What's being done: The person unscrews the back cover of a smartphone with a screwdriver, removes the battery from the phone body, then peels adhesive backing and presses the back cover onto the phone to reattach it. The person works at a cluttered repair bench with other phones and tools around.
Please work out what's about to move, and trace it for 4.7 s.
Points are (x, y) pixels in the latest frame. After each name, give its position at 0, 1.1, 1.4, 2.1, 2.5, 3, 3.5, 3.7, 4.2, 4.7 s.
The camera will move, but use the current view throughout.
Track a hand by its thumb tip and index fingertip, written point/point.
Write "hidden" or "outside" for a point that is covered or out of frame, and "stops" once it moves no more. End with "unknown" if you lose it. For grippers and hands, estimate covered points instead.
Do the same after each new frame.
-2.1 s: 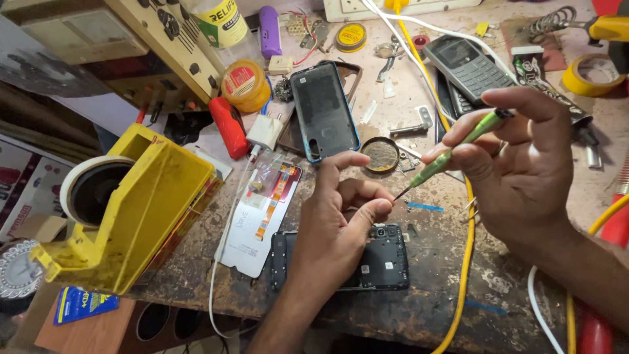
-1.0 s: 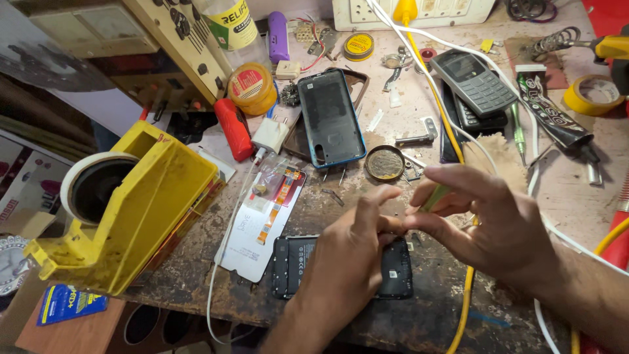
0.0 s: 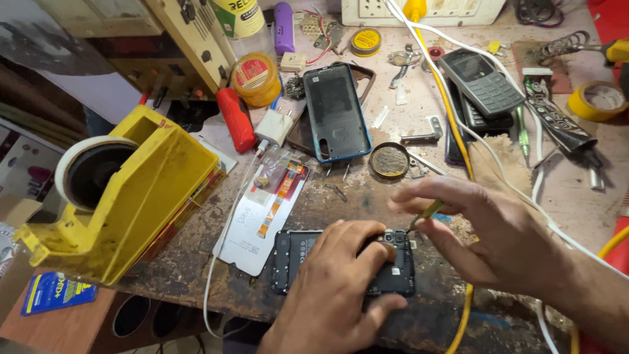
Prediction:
green precision screwdriver: (429, 210) (458, 204) (462, 200) (454, 209) (473, 203) (462, 189) (459, 189) (455, 189) (448, 185) (453, 185)
black smartphone body with exposed battery: (344, 263) (358, 259) (359, 261) (353, 236) (376, 229) (386, 250) (402, 267) (398, 270) (396, 267) (384, 245)
left hand: (405, 305)/(389, 251) (411, 296)/(407, 262) (412, 298)/(411, 262) (402, 263)/(390, 202) (422, 228)/(389, 186) (409, 194)/(397, 181) (419, 205)/(400, 191) (415, 210)/(395, 200) (414, 200)/(390, 196) (410, 241)/(354, 183)
right hand: (420, 236)/(422, 187) (438, 230)/(430, 167) (445, 225)/(443, 159) (427, 235)/(426, 233) (444, 226)/(438, 218) (459, 209)/(433, 200) (444, 211)/(438, 213) (444, 205)/(433, 216) (436, 206)/(426, 209) (426, 207)/(430, 208)

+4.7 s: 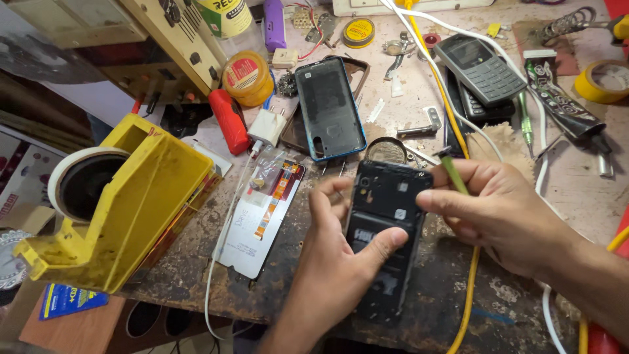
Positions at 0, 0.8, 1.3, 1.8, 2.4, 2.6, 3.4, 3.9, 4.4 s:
green precision screwdriver: (454, 177) (430, 195) (436, 187) (441, 217) (460, 225) (463, 217) (459, 232) (470, 203) (470, 197)
black smartphone body with exposed battery: (385, 241) (350, 258) (352, 253) (359, 256) (366, 253) stops
left hand: (410, 237)/(352, 180) (376, 295)/(375, 214) (403, 282)/(370, 191) (405, 288)/(388, 255) (412, 292)/(418, 264) (417, 290)/(425, 265) (420, 284)/(408, 231) (433, 238)/(435, 218) (433, 231)/(435, 209)
right hand: (427, 201)/(431, 201) (412, 208)/(416, 193) (423, 207)/(430, 185) (422, 235)/(429, 225) (449, 247)/(452, 241) (452, 238)/(454, 238) (444, 248)/(450, 245) (447, 220)/(434, 222) (451, 213)/(439, 215)

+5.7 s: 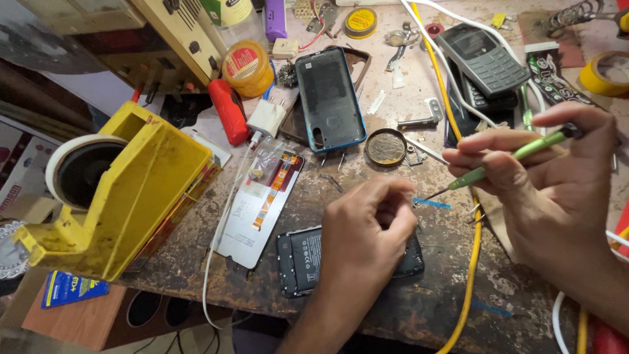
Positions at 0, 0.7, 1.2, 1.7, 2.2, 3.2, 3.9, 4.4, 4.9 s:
green precision screwdriver: (499, 165) (473, 172) (474, 169) (489, 157) (478, 197) (465, 218) (441, 245) (433, 251) (428, 251)
left hand: (405, 205)/(406, 196) (406, 185)/(397, 183) (397, 187)/(399, 177) (398, 195)/(397, 144) (400, 237)/(377, 167) (400, 266)/(406, 196) (374, 284)/(400, 203) (388, 260)/(333, 151) (394, 261)/(394, 226)
right hand: (496, 158)/(535, 126) (472, 159)/(501, 133) (469, 158)/(499, 133) (474, 165)/(520, 125) (465, 212)/(514, 158) (443, 253)/(460, 177) (430, 270)/(431, 215) (440, 282)/(421, 224) (441, 269)/(409, 223)

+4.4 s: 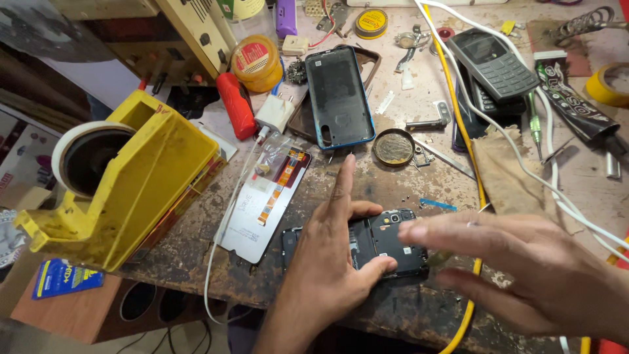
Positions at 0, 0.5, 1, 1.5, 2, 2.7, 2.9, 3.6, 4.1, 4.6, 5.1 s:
green precision screwdriver: (439, 258) (435, 257) (439, 255) (500, 150) (491, 159) (492, 168) (491, 172) (489, 203) (474, 219) (434, 240) (429, 244)
left hand: (393, 264)/(341, 154) (398, 266)/(399, 231) (401, 264)/(404, 239) (410, 198)/(406, 192) (406, 190)/(399, 192) (374, 166)/(369, 171) (394, 207)/(381, 206) (415, 218)/(414, 206) (407, 234)/(406, 227) (379, 272)/(393, 254) (384, 270)/(395, 245)
right hand: (445, 288)/(429, 230) (447, 276)/(418, 229) (450, 274)/(425, 228) (488, 159)/(516, 105) (478, 167)/(500, 116) (474, 178)/(498, 122) (477, 186)/(501, 130) (470, 219)/(490, 162) (454, 238)/(476, 179) (428, 257)/(427, 200) (425, 262)/(416, 213)

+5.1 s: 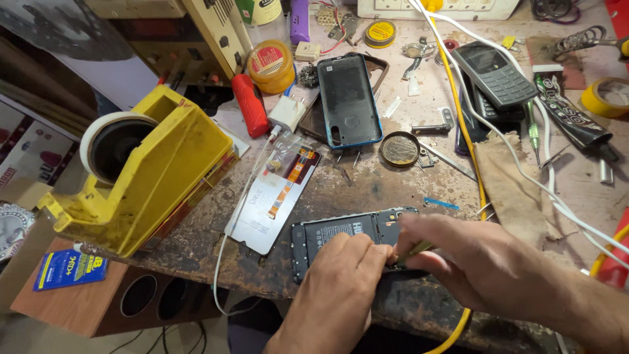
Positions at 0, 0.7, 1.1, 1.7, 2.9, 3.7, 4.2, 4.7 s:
green precision screwdriver: (418, 249) (411, 254) (407, 257) (492, 138) (491, 139) (464, 184) (437, 200) (438, 194)
black smartphone body with exposed battery: (357, 245) (364, 240) (365, 240) (369, 242) (369, 250) stops
left hand: (376, 275)/(387, 250) (390, 271)/(365, 199) (390, 272)/(363, 197) (391, 277)/(374, 204) (393, 162)/(382, 168) (406, 214)/(400, 204) (383, 224)/(379, 221) (386, 219)/(381, 219)
right hand: (415, 267)/(406, 218) (429, 279)/(380, 232) (416, 273)/(388, 220) (475, 139)/(498, 92) (479, 137)/(510, 100) (449, 195)/(471, 145) (421, 216)/(433, 165) (427, 210)/(446, 166)

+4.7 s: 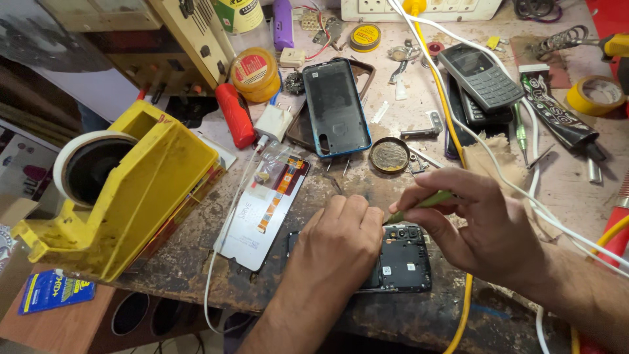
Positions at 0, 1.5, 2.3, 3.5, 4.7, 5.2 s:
green precision screwdriver: (425, 203) (388, 221) (478, 127) (458, 164) (414, 216) (390, 234)
left hand: (375, 228)/(370, 229) (391, 261)/(362, 205) (390, 239)/(374, 198) (399, 203)/(391, 199) (365, 259)/(378, 240) (396, 291)/(366, 207)
right hand: (415, 219)/(431, 174) (387, 234)/(365, 184) (461, 126)/(481, 63) (448, 178)/(468, 115) (401, 240)/(396, 184) (394, 253)/(367, 203)

